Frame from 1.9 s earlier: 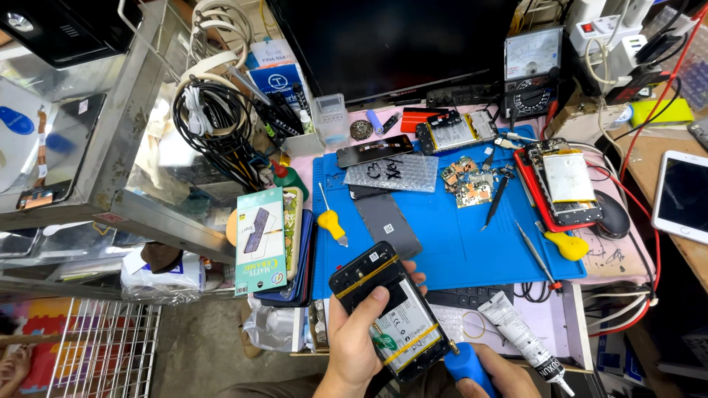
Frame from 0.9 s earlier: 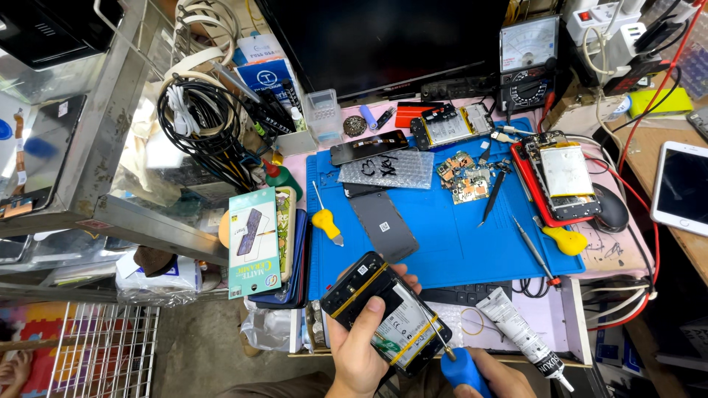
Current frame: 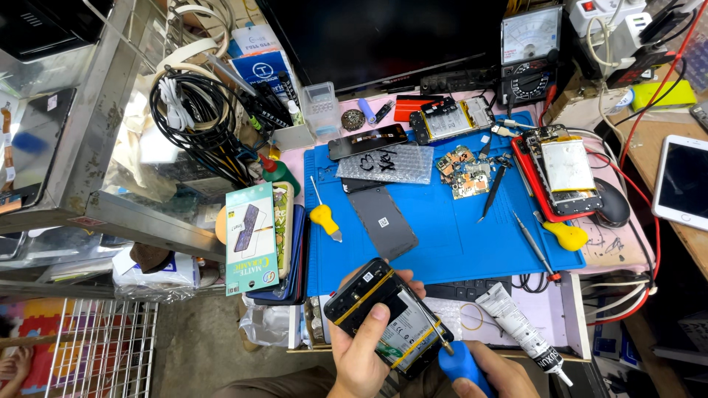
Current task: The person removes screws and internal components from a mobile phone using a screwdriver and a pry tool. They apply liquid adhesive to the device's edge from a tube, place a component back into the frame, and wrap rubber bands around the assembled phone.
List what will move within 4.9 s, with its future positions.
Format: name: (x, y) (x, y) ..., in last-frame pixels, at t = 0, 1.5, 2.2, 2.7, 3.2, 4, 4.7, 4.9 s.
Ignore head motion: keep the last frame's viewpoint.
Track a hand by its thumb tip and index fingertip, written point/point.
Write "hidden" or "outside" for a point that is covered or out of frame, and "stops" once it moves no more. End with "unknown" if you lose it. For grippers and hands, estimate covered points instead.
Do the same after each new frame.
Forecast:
opened black smartphone with yellow rubber bands: (388, 318) (388, 317) (345, 286) (344, 286) (341, 287) (420, 350) (411, 343) (411, 343)
blue electric rotary tool with metal rod: (466, 373) (465, 372) (476, 385) (474, 387) (466, 387) (477, 349) (505, 350) (508, 349)
left hand: (382, 305)/(383, 267) (383, 300)/(385, 262) (326, 270)/(325, 229) (324, 262)/(331, 231) (316, 266)/(318, 230) (400, 349)/(423, 307) (417, 343)/(423, 296) (415, 344)/(423, 298)
right hand: (459, 378)/(452, 344) (457, 376)/(457, 340) (462, 389)/(465, 349) (463, 395)/(466, 352) (456, 395)/(456, 352) (473, 349)/(446, 314) (489, 360)/(498, 315) (492, 360)/(501, 316)

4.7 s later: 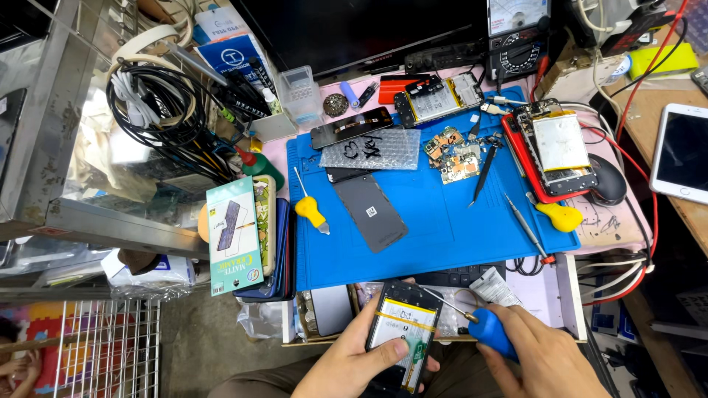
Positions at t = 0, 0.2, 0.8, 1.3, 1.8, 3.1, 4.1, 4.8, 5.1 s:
opened black smartphone with yellow rubber bands: (400, 341) (400, 341) (400, 350) (401, 355) (401, 352) (401, 355) (409, 351) (363, 300) (358, 299)
blue electric rotary tool with metal rod: (500, 338) (503, 338) (506, 346) (507, 349) (499, 354) (504, 350) (501, 357) outside outside
left hand: (405, 342)/(412, 290) (404, 343)/(413, 291) (401, 355)/(415, 303) (406, 362)/(417, 303) (406, 358)/(418, 302) (404, 363)/(419, 307) (412, 353)/(412, 294) (374, 296)/(336, 244) (377, 294)/(335, 249)
right hand: (483, 350)/(492, 303) (487, 349)/(495, 304) (491, 359)/(492, 313) (492, 364)/(493, 320) (487, 369)/(489, 323) (492, 367)/(491, 323) (485, 370)/(485, 327) outside/(464, 374) outside/(468, 370)

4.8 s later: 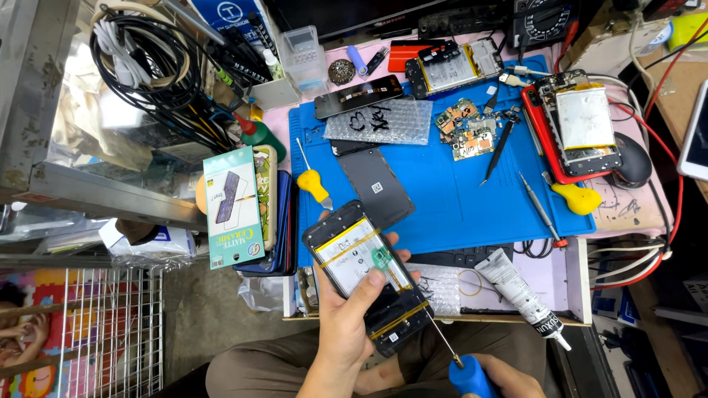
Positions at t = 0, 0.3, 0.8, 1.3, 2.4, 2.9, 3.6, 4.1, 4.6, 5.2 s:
opened black smartphone with yellow rubber bands: (368, 277) (363, 276) (376, 286) (396, 299) (345, 272) (371, 270) (362, 283) (361, 288) stops
blue electric rotary tool with metal rod: (475, 383) (476, 379) (478, 371) (477, 358) (490, 376) (465, 370) (469, 351) (472, 348) (470, 343) (478, 353)
left hand: (380, 274)/(341, 219) (383, 272)/(340, 224) (398, 286)/(349, 229) (413, 302)/(371, 245) (364, 265)/(323, 230) (367, 286)/(347, 234) (381, 295)/(339, 250) (380, 300)/(348, 254) (380, 301)/(350, 257) (377, 297)/(340, 252)
right hand: (463, 386)/(465, 355) (461, 388)/(469, 351) (462, 375)/(467, 339) (465, 367)/(467, 327) (468, 379)/(479, 339) (485, 375)/(439, 339) (456, 353)/(455, 325) (458, 352)/(457, 325) (456, 348)/(455, 323) (469, 351)/(463, 326)

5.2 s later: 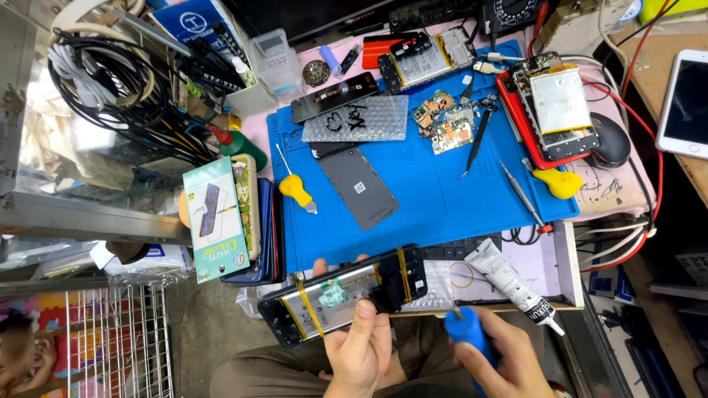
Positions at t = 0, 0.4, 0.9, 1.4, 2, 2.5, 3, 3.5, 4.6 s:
opened black smartphone with yellow rubber bands: (344, 295) (344, 286) (337, 281) (383, 325) (390, 322) (423, 285) (430, 294) (444, 266) (418, 303)
blue electric rotary tool with metal rod: (471, 346) (460, 350) (482, 336) (488, 240) (486, 217) (502, 221) stops
left hand: (363, 300)/(324, 256) (363, 295)/(321, 254) (354, 295)/(320, 252) (382, 320)/(379, 325) (391, 319)/(374, 334) (376, 279)/(380, 292) (451, 314)/(411, 254) (425, 289)/(382, 224) (381, 305)/(374, 279)
right hand: (462, 345)/(456, 319) (449, 356)/(446, 331) (472, 332)/(466, 308) (471, 249)/(483, 208) (459, 225)/(471, 188) (447, 310)/(442, 285) (449, 318)/(447, 289) (476, 275)/(451, 263) (448, 320)/(441, 293)

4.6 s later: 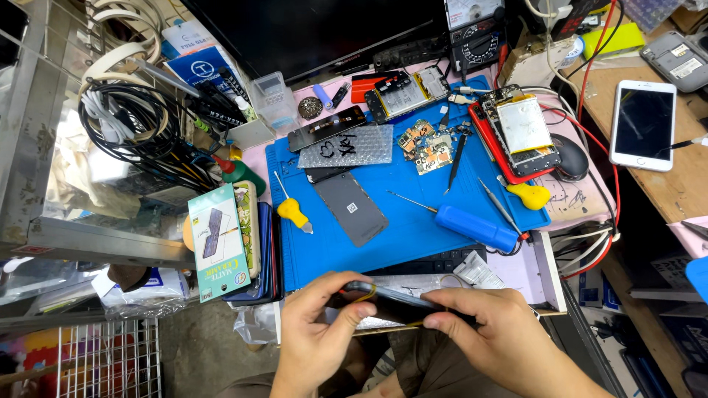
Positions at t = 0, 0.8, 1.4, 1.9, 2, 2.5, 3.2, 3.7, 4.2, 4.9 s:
opened black smartphone with yellow rubber bands: (405, 306) (401, 318) (426, 272) (415, 268) (417, 270) (418, 268) (429, 266) (428, 272) (420, 275) (402, 282)
left hand: (371, 309)/(364, 285) (361, 331)/(349, 313) (401, 291)/(370, 229) (397, 289)/(362, 225) (408, 294)/(361, 225) (391, 283)/(383, 258) (376, 287)/(369, 276) (383, 290)/(385, 256) (402, 295)/(377, 247) (395, 291)/(384, 256)
right hand: (433, 322)/(426, 297) (455, 339)/(453, 310) (426, 315)/(435, 305) (458, 307)/(444, 288) (457, 309)/(443, 290) (454, 315)/(448, 292) (465, 314)/(460, 289) (467, 305)/(449, 288) (461, 315)/(449, 292) (455, 307)/(444, 278)

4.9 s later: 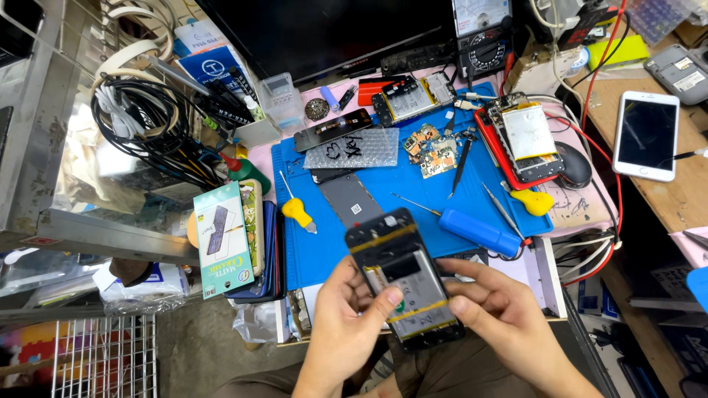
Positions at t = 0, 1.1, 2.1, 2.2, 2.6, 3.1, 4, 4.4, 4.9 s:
opened black smartphone with yellow rubber bands: (405, 281) (431, 279) (443, 273) (445, 272) (446, 274) (444, 273) (452, 271) (446, 269) (458, 270)
left hand: (399, 289)/(389, 254) (396, 295)/(389, 255) (427, 282)/(414, 270) (426, 282)/(412, 267) (424, 280)/(417, 274) (428, 279)/(413, 256) (428, 267)/(426, 263) (420, 263)/(412, 255) (417, 276)/(413, 246)
right hand: (457, 307)/(446, 278) (448, 302)/(436, 292) (444, 308)/(457, 299) (445, 308)/(457, 298) (442, 311)/(459, 305) (441, 312)/(457, 306) (440, 308)/(461, 304) (449, 301)/(461, 286) (474, 296)/(462, 284)

